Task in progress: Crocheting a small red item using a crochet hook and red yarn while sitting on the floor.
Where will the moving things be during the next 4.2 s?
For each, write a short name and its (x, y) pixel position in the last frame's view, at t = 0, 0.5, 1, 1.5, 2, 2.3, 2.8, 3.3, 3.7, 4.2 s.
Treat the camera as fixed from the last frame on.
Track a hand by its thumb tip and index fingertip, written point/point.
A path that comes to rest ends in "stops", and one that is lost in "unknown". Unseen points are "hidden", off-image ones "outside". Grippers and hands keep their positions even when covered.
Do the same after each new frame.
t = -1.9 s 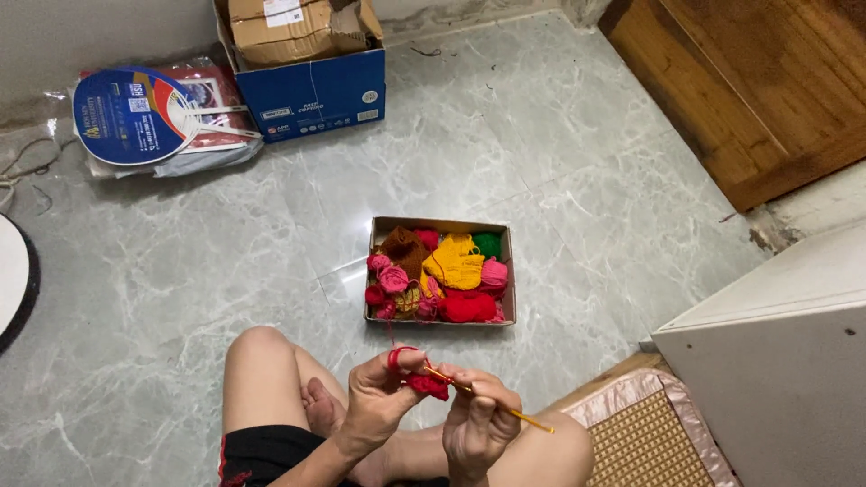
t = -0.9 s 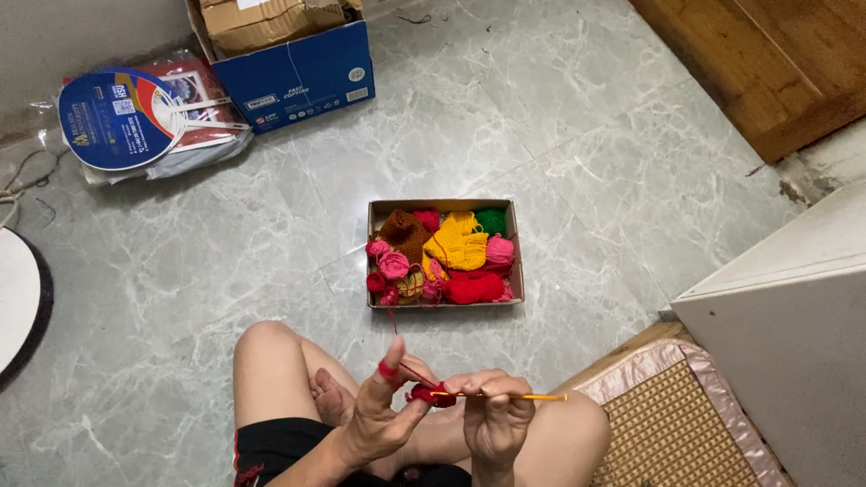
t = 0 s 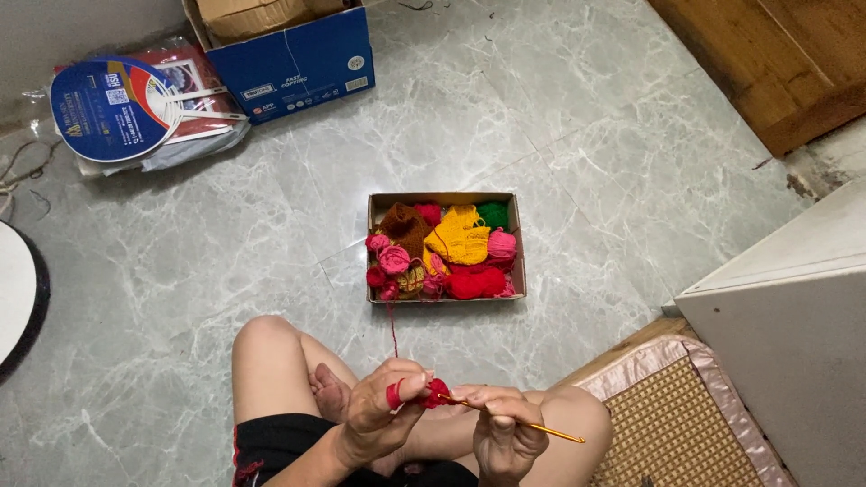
gold crochet hook: (511, 418) (507, 422) (501, 432) (463, 408) (487, 427) (501, 419) (472, 375) (456, 384) (473, 385) (492, 374)
small red crochet piece with yarn: (433, 392) (436, 392) (436, 395) (433, 387) (421, 392) (416, 393) (428, 379) (422, 378) (422, 375) (411, 372)
left hand: (431, 400)/(426, 380) (433, 398)/(432, 392) (439, 402)/(423, 371) (435, 392)/(404, 323) (420, 394)/(417, 329) (416, 392)/(425, 350) (428, 388)/(426, 327) (436, 384)/(418, 321) (425, 379)/(430, 325) (413, 372)/(406, 321)
right hand: (502, 419)/(493, 408) (493, 419)/(484, 409) (491, 434)/(484, 418) (447, 405)/(447, 397) (480, 432)/(475, 415) (494, 424)/(492, 409) (472, 381)/(466, 368) (435, 370)/(437, 362) (466, 388)/(461, 374) (496, 379)/(482, 365)

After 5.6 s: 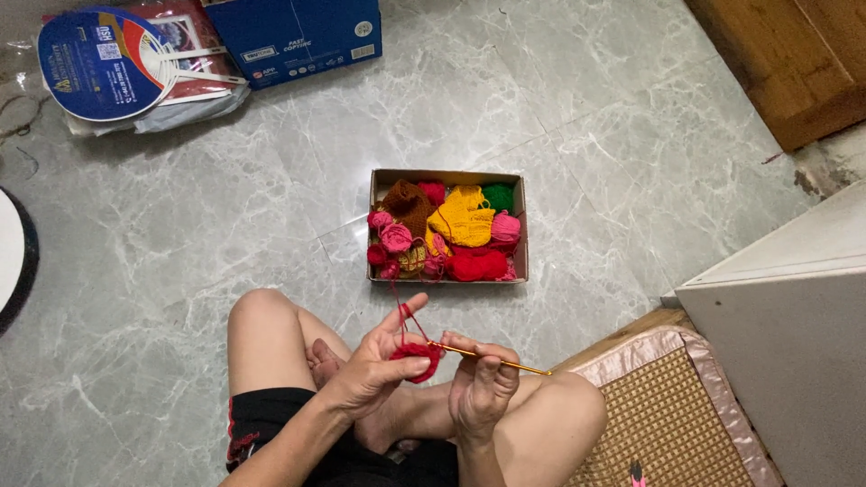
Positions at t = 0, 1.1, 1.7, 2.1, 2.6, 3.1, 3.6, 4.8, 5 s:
gold crochet hook: (489, 357) (472, 367) (477, 355) (498, 361) (500, 371) (501, 376) (497, 378) (500, 385) (490, 378)
small red crochet piece with yarn: (417, 361) (428, 360) (436, 369) (429, 375) (428, 375) (427, 376) (429, 379) (415, 371) (419, 369)
left hand: (422, 367)/(422, 298) (432, 370)/(417, 308) (438, 381)/(426, 325) (428, 381)/(430, 346) (428, 382)/(427, 345) (428, 382)/(424, 342) (431, 383)/(428, 352) (409, 371)/(421, 334) (422, 371)/(413, 338)
right hand: (492, 365)/(481, 349) (462, 365)/(457, 352) (495, 362)/(485, 349) (507, 365)/(494, 354) (505, 375)/(492, 363) (503, 380)/(488, 370) (496, 382)/(484, 373) (495, 387)/(489, 376) (495, 383)/(483, 371)

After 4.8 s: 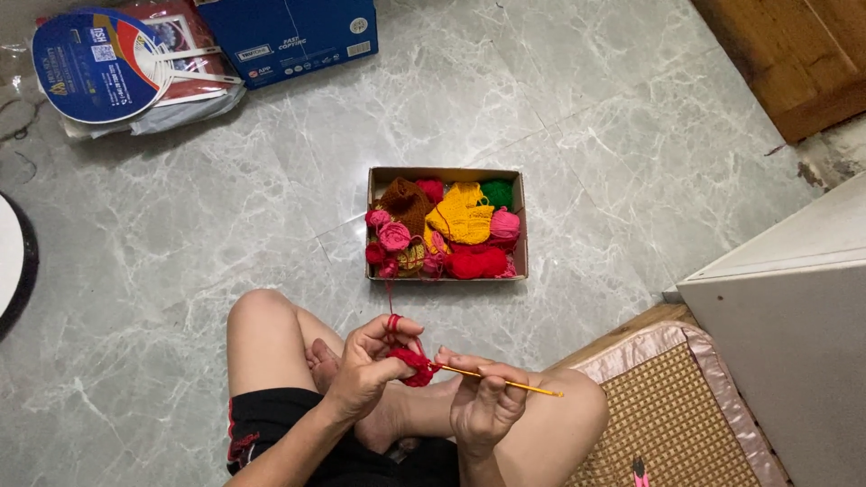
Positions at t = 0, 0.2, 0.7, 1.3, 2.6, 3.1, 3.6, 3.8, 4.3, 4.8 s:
gold crochet hook: (498, 380) (488, 373) (476, 370) (481, 371) (466, 369) (486, 376) (489, 376) (495, 376) (492, 367) (460, 359)
small red crochet piece with yarn: (413, 367) (418, 365) (434, 367) (433, 351) (426, 369) (420, 370) (403, 374) (407, 372) (404, 378) (419, 359)
left hand: (407, 367)/(419, 330) (420, 367)/(411, 334) (432, 366)/(413, 291) (412, 335)/(376, 274) (432, 365)/(393, 282) (420, 370)/(406, 284) (409, 374)/(422, 299) (411, 371)/(421, 302) (415, 378)/(426, 310) (425, 358)/(409, 296)
right hand: (494, 382)/(487, 371) (494, 378)/(481, 366) (465, 372)/(463, 360) (466, 368)/(466, 356) (443, 363)/(443, 352) (478, 382)/(474, 366) (485, 378)/(477, 367) (492, 376)/(486, 367) (495, 370)/(488, 363) (458, 366)/(455, 355)

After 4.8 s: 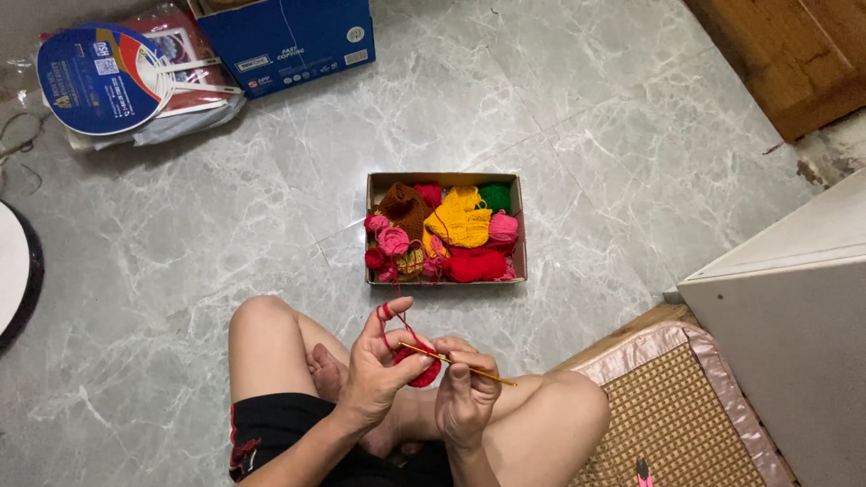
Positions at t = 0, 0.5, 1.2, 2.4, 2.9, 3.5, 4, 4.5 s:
gold crochet hook: (459, 363) (461, 363) (484, 381) (469, 348) (467, 375) (497, 363) (504, 382) (476, 409)
small red crochet piece with yarn: (418, 364) (425, 371) (397, 377) (422, 362) (435, 368) (432, 374) (432, 376) (431, 363)
left hand: (424, 362)/(408, 301) (434, 367)/(390, 289) (408, 375)/(422, 302) (419, 363)/(423, 317) (437, 383)/(424, 334) (423, 382)/(428, 357) (425, 383)/(426, 356) (429, 368)/(414, 328)
right hand: (457, 370)/(454, 359) (446, 363)/(451, 355) (478, 388)/(476, 375) (479, 349)/(473, 341) (458, 378)/(458, 370) (504, 367)/(494, 356) (503, 386)/(495, 375) (460, 401)/(460, 385)

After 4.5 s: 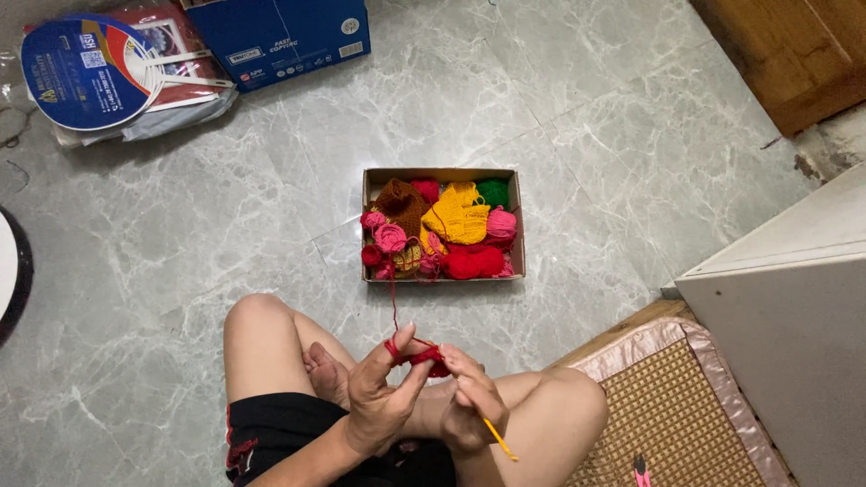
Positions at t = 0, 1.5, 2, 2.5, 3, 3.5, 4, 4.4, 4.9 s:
gold crochet hook: (476, 407) (475, 375) (455, 370) (491, 372) (453, 374) (485, 370) (483, 347) (516, 369) (495, 356)
small red crochet piece with yarn: (430, 361) (436, 367) (425, 374) (403, 365) (413, 369) (393, 362) (459, 366) (493, 388) (476, 378)
left hand: (428, 366)/(413, 326) (428, 377)/(427, 309) (429, 372)/(398, 294) (411, 363)/(411, 299) (420, 368)/(419, 308) (397, 360)/(408, 338) (415, 353)/(394, 282) (352, 419)/(357, 433) (384, 358)/(411, 301)
right hand: (460, 399)/(460, 383) (467, 382)/(464, 367) (443, 375)/(443, 363) (490, 378)/(483, 366) (442, 379)/(438, 367) (487, 372)/(476, 363) (492, 352)/(483, 343) (531, 365)/(518, 367) (506, 359)/(492, 357)

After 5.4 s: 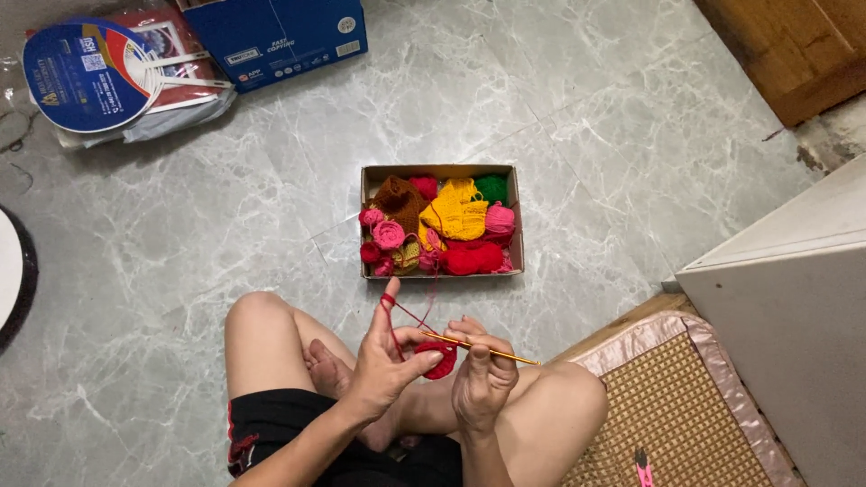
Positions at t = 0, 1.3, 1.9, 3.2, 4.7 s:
gold crochet hook: (482, 349) (497, 365) (490, 392) (495, 375) (483, 364)
small red crochet piece with yarn: (434, 358) (423, 365) (427, 363) (419, 363) (414, 370)
left hand: (437, 360)/(394, 281) (419, 374)/(408, 335) (427, 366)/(413, 344) (412, 364)/(414, 307) (422, 367)/(409, 300)
right hand: (474, 348)/(471, 340) (502, 371)/(488, 360) (486, 396)/(479, 378) (501, 380)/(491, 367) (488, 371)/(480, 357)

